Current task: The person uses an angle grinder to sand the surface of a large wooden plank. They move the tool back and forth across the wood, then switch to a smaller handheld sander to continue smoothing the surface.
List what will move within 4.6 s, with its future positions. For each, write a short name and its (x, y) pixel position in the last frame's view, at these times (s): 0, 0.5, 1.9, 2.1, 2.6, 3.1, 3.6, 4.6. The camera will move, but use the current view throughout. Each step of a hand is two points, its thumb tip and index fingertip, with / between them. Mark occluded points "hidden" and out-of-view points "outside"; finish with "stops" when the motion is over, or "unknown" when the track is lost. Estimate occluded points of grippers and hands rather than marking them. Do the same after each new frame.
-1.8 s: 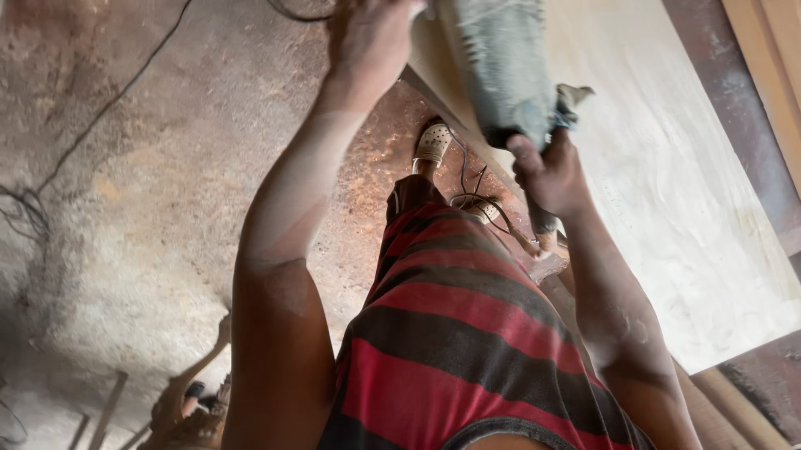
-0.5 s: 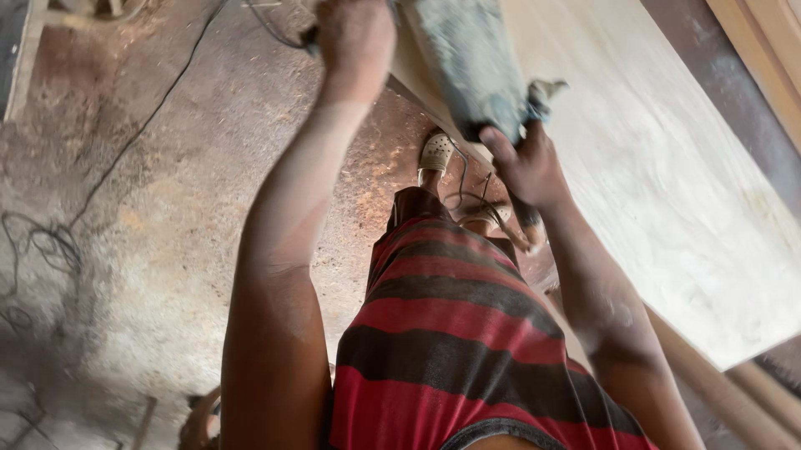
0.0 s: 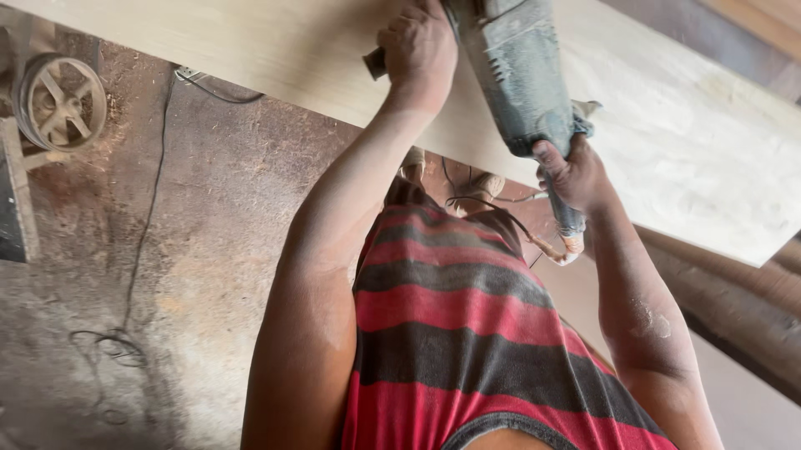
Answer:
large grey-green angle grinder: (523, 81) (599, 118) (412, 62) (470, 85) (549, 123) (576, 120) (582, 125) (539, 118)
blue and white rag: (582, 119) (629, 182) (466, 112) (516, 132) (580, 174) (606, 173) (615, 172) (561, 183)
left hand: (432, 22)/(423, 15) (545, 32)/(538, 31) outside (396, 12)/(389, 6) (497, 46)/(494, 31) (522, 40)/(518, 31) (536, 41)/(526, 35) (510, 18)/(507, 9)
right hand: (539, 147)/(553, 137) (590, 179)/(594, 194) (417, 124)/(445, 128) (469, 147)/(490, 160) (541, 174)/(545, 193) (562, 174)/(568, 192) (568, 175)/(576, 190) (514, 176)/(527, 199)

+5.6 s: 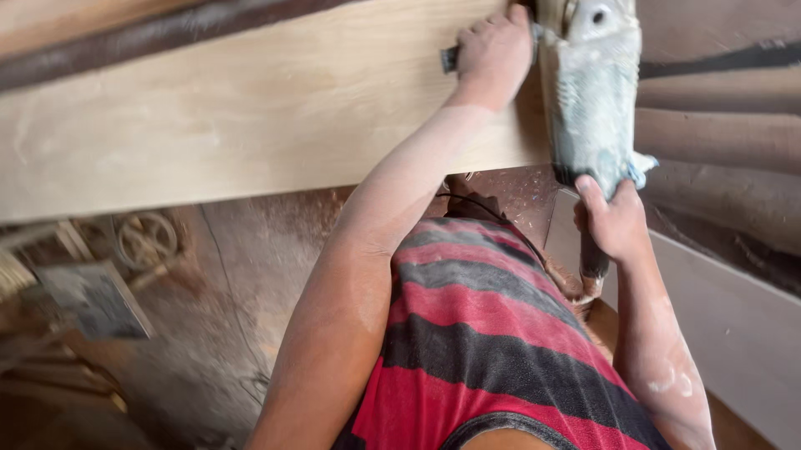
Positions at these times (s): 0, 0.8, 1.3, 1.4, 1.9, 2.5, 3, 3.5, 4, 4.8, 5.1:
large grey-green angle grinder: (595, 110) (601, 119) (647, 115) (616, 118) (503, 119) (606, 124) (400, 116) (513, 99) (613, 98) (541, 142) (521, 140)
blue and white rag: (640, 167) (655, 168) (669, 198) (647, 191) (571, 153) (642, 186) (465, 135) (580, 132) (670, 149) (604, 178) (592, 167)
left hand: (509, 27)/(503, 17) (509, 46)/(504, 34) (578, 38)/(568, 27) (540, 49)/(531, 46) (405, 73)/(396, 72) (522, 60)/(516, 53) (310, 104)/(303, 104) (413, 62)/(409, 61) (512, 46)/(504, 36) (451, 99)/(439, 95) (424, 106)/(413, 92)
right hand: (583, 178)/(602, 189) (598, 181)/(620, 190) (620, 195)/(618, 201) (602, 193)/(604, 199) (518, 183)/(559, 176) (594, 192)/(602, 205) (426, 170)/(454, 150) (526, 160)/(561, 161) (612, 171)/(630, 181) (555, 210)/(575, 218) (538, 199)/(584, 188)

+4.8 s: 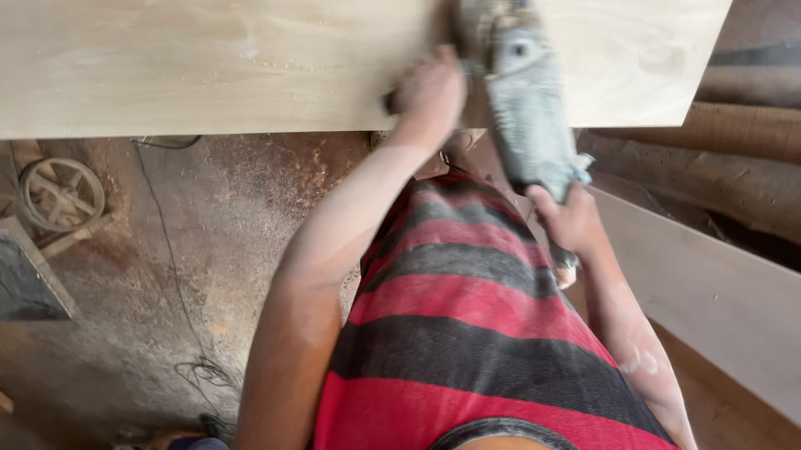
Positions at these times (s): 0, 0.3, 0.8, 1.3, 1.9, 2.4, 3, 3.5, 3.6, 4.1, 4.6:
large grey-green angle grinder: (531, 122) (518, 117) (646, 138) (552, 143) (627, 176) (507, 140) (476, 142) (458, 256) (434, 276) (366, 328) (330, 311)
blue and white rag: (582, 167) (575, 155) (668, 196) (598, 192) (593, 180) (589, 169) hidden hidden hidden hidden hidden
left hand: (449, 62)/(437, 57) (422, 64)/(411, 48) (560, 67)/(552, 59) (474, 92)/(471, 86) (605, 84)/(599, 73) (439, 88)/(433, 91) (423, 83)/(431, 98) (422, 192)/(433, 195) (416, 219)/(421, 218) (388, 306)/(387, 301) (355, 310)/(356, 311)
right hand: (533, 193)/(548, 204) (521, 179)/(562, 175) (617, 201)/(622, 218) (551, 210)/(570, 195) (621, 233)/(611, 241) (545, 192)/(572, 195) (542, 176)/(553, 178) (526, 225)/(537, 216) (498, 240)/(510, 227) (403, 297)/(407, 281) (362, 296)/(361, 281)

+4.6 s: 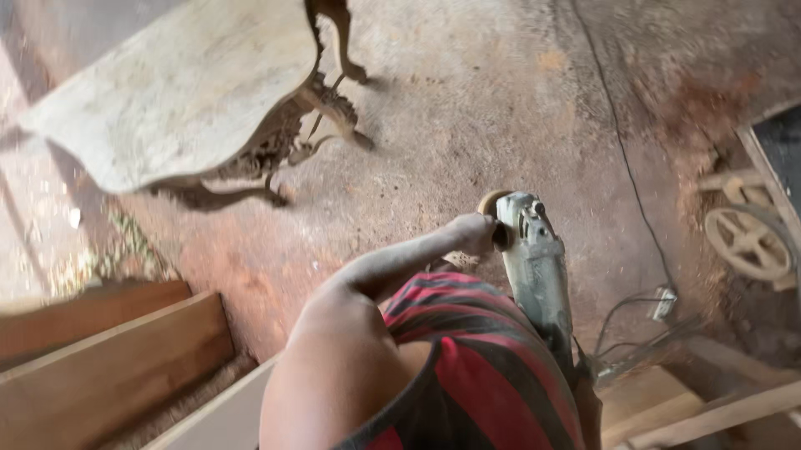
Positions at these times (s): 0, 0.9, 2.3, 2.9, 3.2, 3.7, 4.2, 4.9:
large grey-green angle grinder: (537, 275) (489, 148) outside outside outside outside stops
blue and white rag: hidden (593, 187) (761, 39) outside (754, 1) outside (649, 328) (554, 357)
left hand: (486, 243)/(478, 236) (419, 140)/(401, 113) outside outside outside outside (637, 340)/(646, 345) (570, 350)/(578, 360)
right hand: (534, 305)/(554, 299) (555, 217)/(577, 205) (693, 106)/(713, 79) (710, 58)/(742, 17) (709, 59)/(735, 26) (738, 224)/(787, 191) (599, 286)/(630, 300) (556, 363)/(564, 357)

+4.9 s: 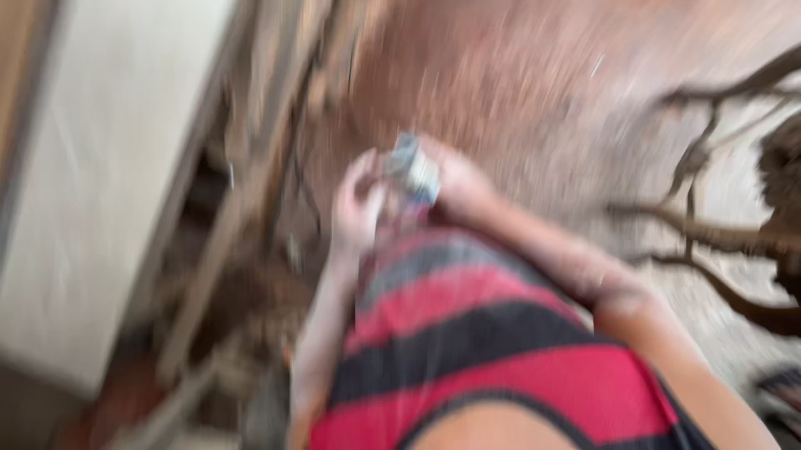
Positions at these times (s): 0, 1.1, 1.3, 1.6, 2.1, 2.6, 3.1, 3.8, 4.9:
small yellow handheld sander: hidden outside outside outside outside outside (314, 50) (476, 101) outside
blue and white rag: (412, 171) (430, 146) (442, 141) (454, 133) (477, 35) (553, 152) (522, 121) outside outside
left hand: (385, 191)/(378, 158) (419, 142)/(428, 127) (426, 143)/(429, 125) (444, 151)/(446, 138) (301, 68)/(285, 49) (254, 17)/(224, 4) (355, 82)/(336, 46) (466, 107)/(473, 51) (391, 125)/(378, 104)
right hand: (408, 176)/(398, 166) (433, 182)/(412, 161) (432, 173)/(425, 132) (443, 173)/(446, 125) (455, 62)/(476, 50) (514, 174)/(524, 157) (502, 142)/(509, 137) (485, 54)/outside outside

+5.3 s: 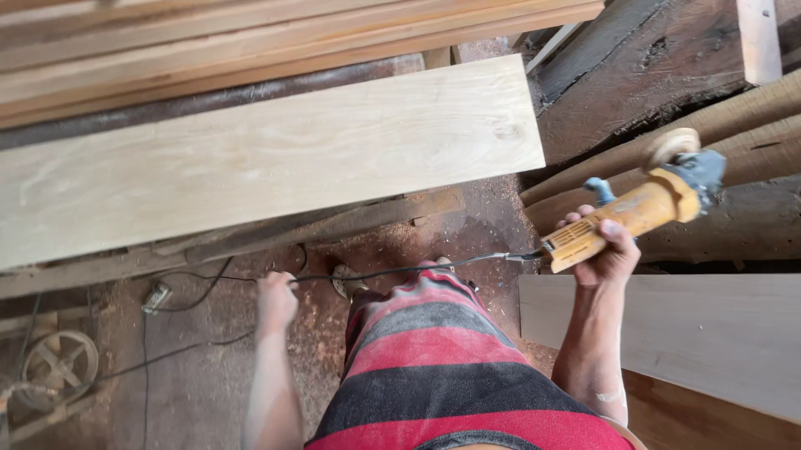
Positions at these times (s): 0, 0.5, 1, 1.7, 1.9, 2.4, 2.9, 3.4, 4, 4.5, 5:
small yellow handheld sander: (632, 212) (734, 247) (636, 228) (559, 197) (529, 188) (497, 167) (502, 166) (508, 153) (519, 141) (584, 150) (593, 146)
blue and white rag: (599, 190) (724, 213) (631, 197) (550, 160) (525, 167) (491, 177) (485, 186) (532, 195) (509, 191) (587, 188) (572, 193)
left hand: (286, 282)/(294, 284) (320, 239)/(326, 237) (349, 226)/(348, 224) (470, 240)/(473, 203) (512, 252)/(544, 225) (490, 253)/(511, 235) (483, 263)/(501, 245) (466, 251)/(483, 217) (356, 113)/(337, 84) stops
right hand: (603, 224)/(601, 189) (702, 246)/(705, 221) (634, 228)/(627, 209) (571, 185)/(566, 176) (543, 195)/(530, 185) (500, 201)/(495, 181) (495, 206)/(491, 196) (490, 201)/(489, 191) (475, 216)/(487, 210) (544, 195)/(547, 194) (533, 202)/(534, 203)

